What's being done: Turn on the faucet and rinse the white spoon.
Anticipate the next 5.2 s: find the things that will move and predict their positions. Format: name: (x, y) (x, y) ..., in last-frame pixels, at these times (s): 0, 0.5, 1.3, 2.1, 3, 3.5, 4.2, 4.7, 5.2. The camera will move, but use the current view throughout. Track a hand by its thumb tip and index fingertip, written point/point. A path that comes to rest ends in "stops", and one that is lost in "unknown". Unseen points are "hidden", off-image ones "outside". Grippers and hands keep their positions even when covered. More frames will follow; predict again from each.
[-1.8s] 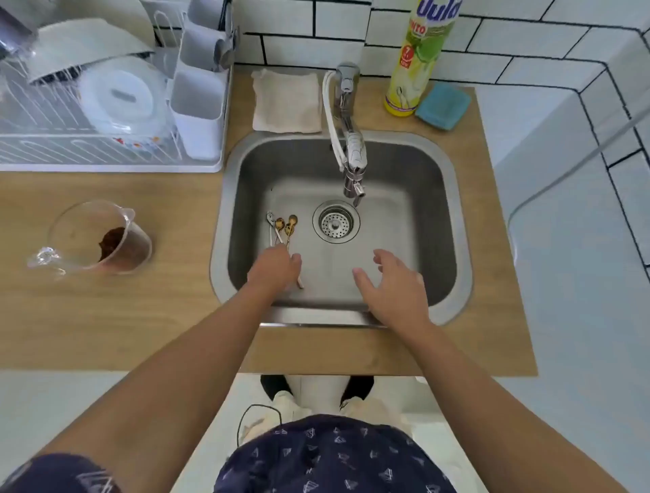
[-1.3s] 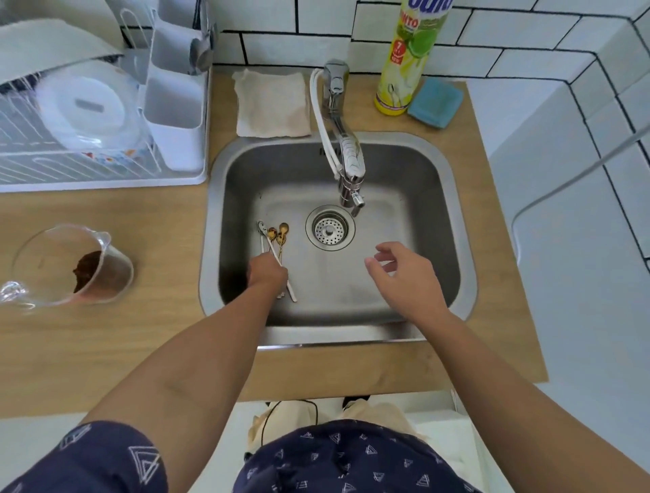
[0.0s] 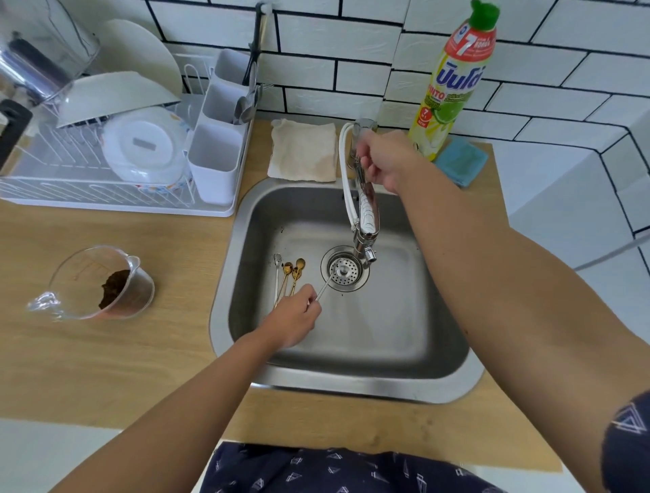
white long-handled spoon: (316, 300) (325, 299) (334, 302) (327, 300) (329, 299) (328, 302) (325, 307) (324, 304) (326, 300)
left hand: (316, 299)/(315, 308) (324, 303)/(323, 312) (326, 311)/(329, 323) (320, 305)/(319, 319) (325, 302)/(324, 324) (326, 303)/(325, 318) (322, 306)/(320, 326) (319, 298)/(320, 316) (325, 291)/(325, 311)
right hand: (366, 134)/(359, 146) (403, 183)/(392, 194) (349, 278)/(343, 281) (337, 276)/(340, 275) (351, 272)/(340, 282) (339, 278)/(342, 274) (340, 275)/(339, 279) (352, 273)/(340, 278) (330, 280)/(334, 276)

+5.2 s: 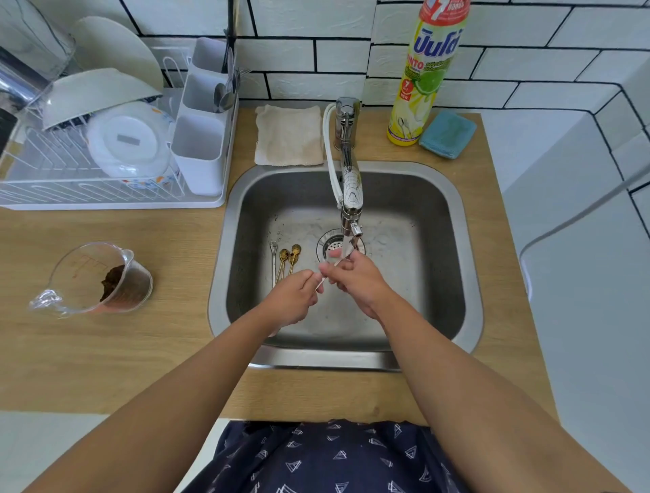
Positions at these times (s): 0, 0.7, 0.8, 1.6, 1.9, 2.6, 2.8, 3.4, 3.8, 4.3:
white long-handled spoon: (321, 281) (380, 247) (377, 247) (378, 250) (374, 245) (367, 246) (371, 248) (346, 254) (328, 272) (330, 271)
left hand: (319, 273)/(321, 292) (345, 260)/(349, 271) (353, 248)/(342, 271) (349, 257)/(348, 277) (352, 247)/(348, 271) (354, 243)/(333, 272) (347, 254)/(351, 267) (338, 261)/(340, 277) (319, 276)/(323, 291) (317, 276)/(320, 293)
right hand: (323, 261)/(328, 257) (383, 238)/(381, 241) (376, 240)/(374, 242) (379, 238)/(383, 246) (376, 230)/(381, 243) (365, 235)/(366, 240) (379, 234)/(380, 237) (335, 258)/(338, 263) (329, 260)/(353, 245) (358, 239)/(355, 243)

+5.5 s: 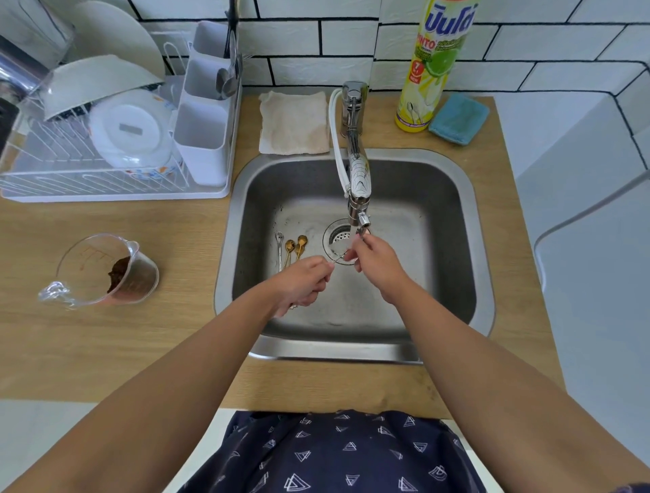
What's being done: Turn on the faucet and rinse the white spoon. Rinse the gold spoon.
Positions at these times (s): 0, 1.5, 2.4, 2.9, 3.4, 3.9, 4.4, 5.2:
white long-handled spoon: (333, 265) (330, 265) (390, 230) (382, 241) (396, 246) (395, 248) (383, 249) (367, 248)
gold spoon with flower end: (299, 255) (299, 255) (299, 255) (299, 255) (299, 255) (297, 252) (336, 261) (337, 260)
left hand: (331, 264)/(327, 279) (332, 270)/(327, 283) (360, 243)/(369, 249) (360, 261)/(362, 277) (302, 265)/(297, 267) (288, 262)/(283, 266) (339, 270)/(343, 276) (332, 267)/(335, 278)
right hand: (353, 239)/(346, 245) (337, 249)/(340, 238) (390, 223)/(392, 221) (383, 223)/(379, 223) (396, 223)/(380, 231) (395, 225)/(376, 232) (346, 248)/(362, 236) (345, 241)/(343, 242)

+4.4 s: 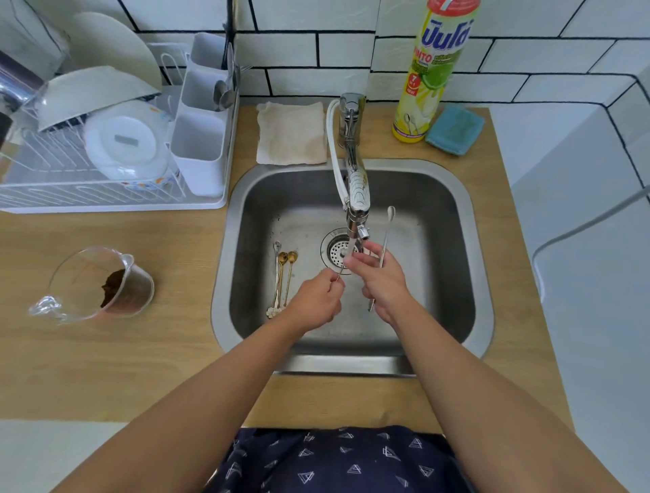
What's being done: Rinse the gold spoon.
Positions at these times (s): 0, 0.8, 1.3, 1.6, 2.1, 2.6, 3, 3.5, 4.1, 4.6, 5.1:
white long-handled spoon: (382, 259) (366, 258) (376, 247) (365, 259) (365, 257) (371, 256) (376, 251) (367, 256) (416, 251) stops
gold spoon with flower end: (336, 276) (336, 273) (332, 286) (333, 279) (332, 277) (336, 278) (335, 283) (339, 270) (383, 251) (377, 251) (377, 247)
left hand: (337, 281)/(342, 287) (331, 278)/(334, 289) (336, 275)/(341, 291) (333, 278)/(335, 295) (333, 275)/(336, 292) (330, 277)/(333, 295) (335, 279)/(338, 296) (335, 272)/(334, 288) (360, 251)/(364, 255) (356, 250)/(356, 258) (349, 246)/(356, 267)
right hand: (345, 258)/(360, 246) (343, 251)/(342, 252) (345, 244)/(347, 252) (336, 261)/(340, 257) (335, 258)/(339, 256) (345, 254)/(344, 259) (352, 244)/(353, 256) (345, 248)/(341, 259) (396, 239)/(386, 248) (387, 239)/(380, 248) (386, 233)/(385, 245)

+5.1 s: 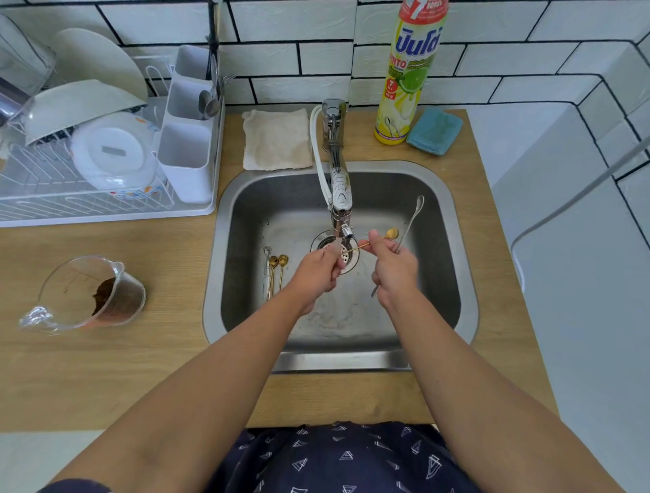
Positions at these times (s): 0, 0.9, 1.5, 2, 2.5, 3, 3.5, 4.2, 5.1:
white long-handled spoon: (398, 247) (390, 246) (399, 245) (391, 242) (355, 259) (376, 252) (354, 264) (356, 259) (361, 252)
gold spoon with flower end: (362, 245) (357, 246) (365, 243) (347, 252) (333, 261) (335, 263) (332, 267) (333, 273) (326, 275)
left hand: (337, 246)/(344, 266) (342, 247)/(336, 264) (348, 252)/(353, 263) (324, 265)/(326, 281) (326, 258)/(320, 277) (324, 276)/(327, 301) (324, 267)/(327, 297) (331, 277)/(329, 308) (319, 278)/(322, 291)
right hand: (372, 232)/(371, 244) (361, 243)/(359, 244) (373, 235)/(370, 243) (361, 232)/(355, 241) (328, 257)/(332, 258) (346, 243)/(343, 251) (325, 264)/(327, 265) (333, 249)/(331, 260) (345, 245)/(336, 254)

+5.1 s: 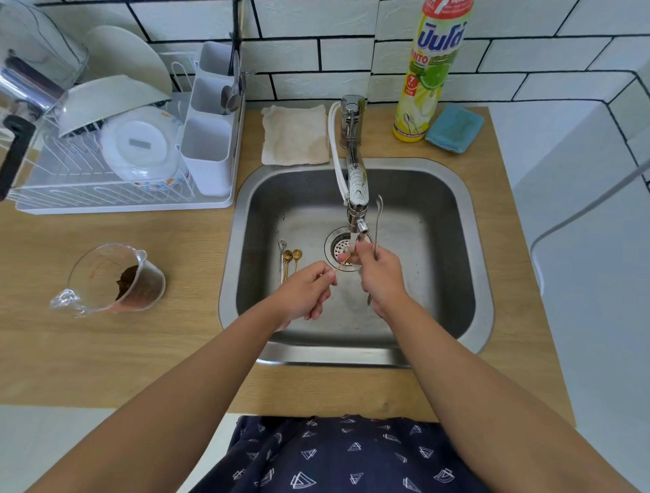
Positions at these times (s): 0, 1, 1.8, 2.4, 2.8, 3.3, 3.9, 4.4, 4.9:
white long-handled spoon: (375, 249) (407, 243) (403, 257) (380, 267) (367, 255) (366, 253) (365, 261) (378, 250) (403, 248)
gold spoon with flower end: (339, 270) (395, 240) (402, 250) (377, 265) (366, 258) (365, 256) (363, 263) (372, 245) (404, 245)
gold spoon with flower end: (296, 268) (296, 268) (299, 277) (343, 279) (336, 265) (339, 265) (333, 267) (337, 262) (356, 245)
left hand: (333, 273)/(335, 286) (365, 261)/(364, 268) (291, 281)/(291, 278) (347, 283)/(347, 282) (339, 271)/(339, 279) (338, 274)/(338, 276) (332, 266)/(335, 279) (335, 264)/(338, 275) (350, 250)/(348, 253)
right hand: (359, 241)/(350, 250) (391, 233)/(380, 238) (396, 235)/(383, 246) (347, 261)/(358, 253) (341, 248)/(339, 247) (350, 243)/(341, 254) (336, 254)/(348, 255) (362, 238)/(355, 245) (391, 232)/(382, 236)

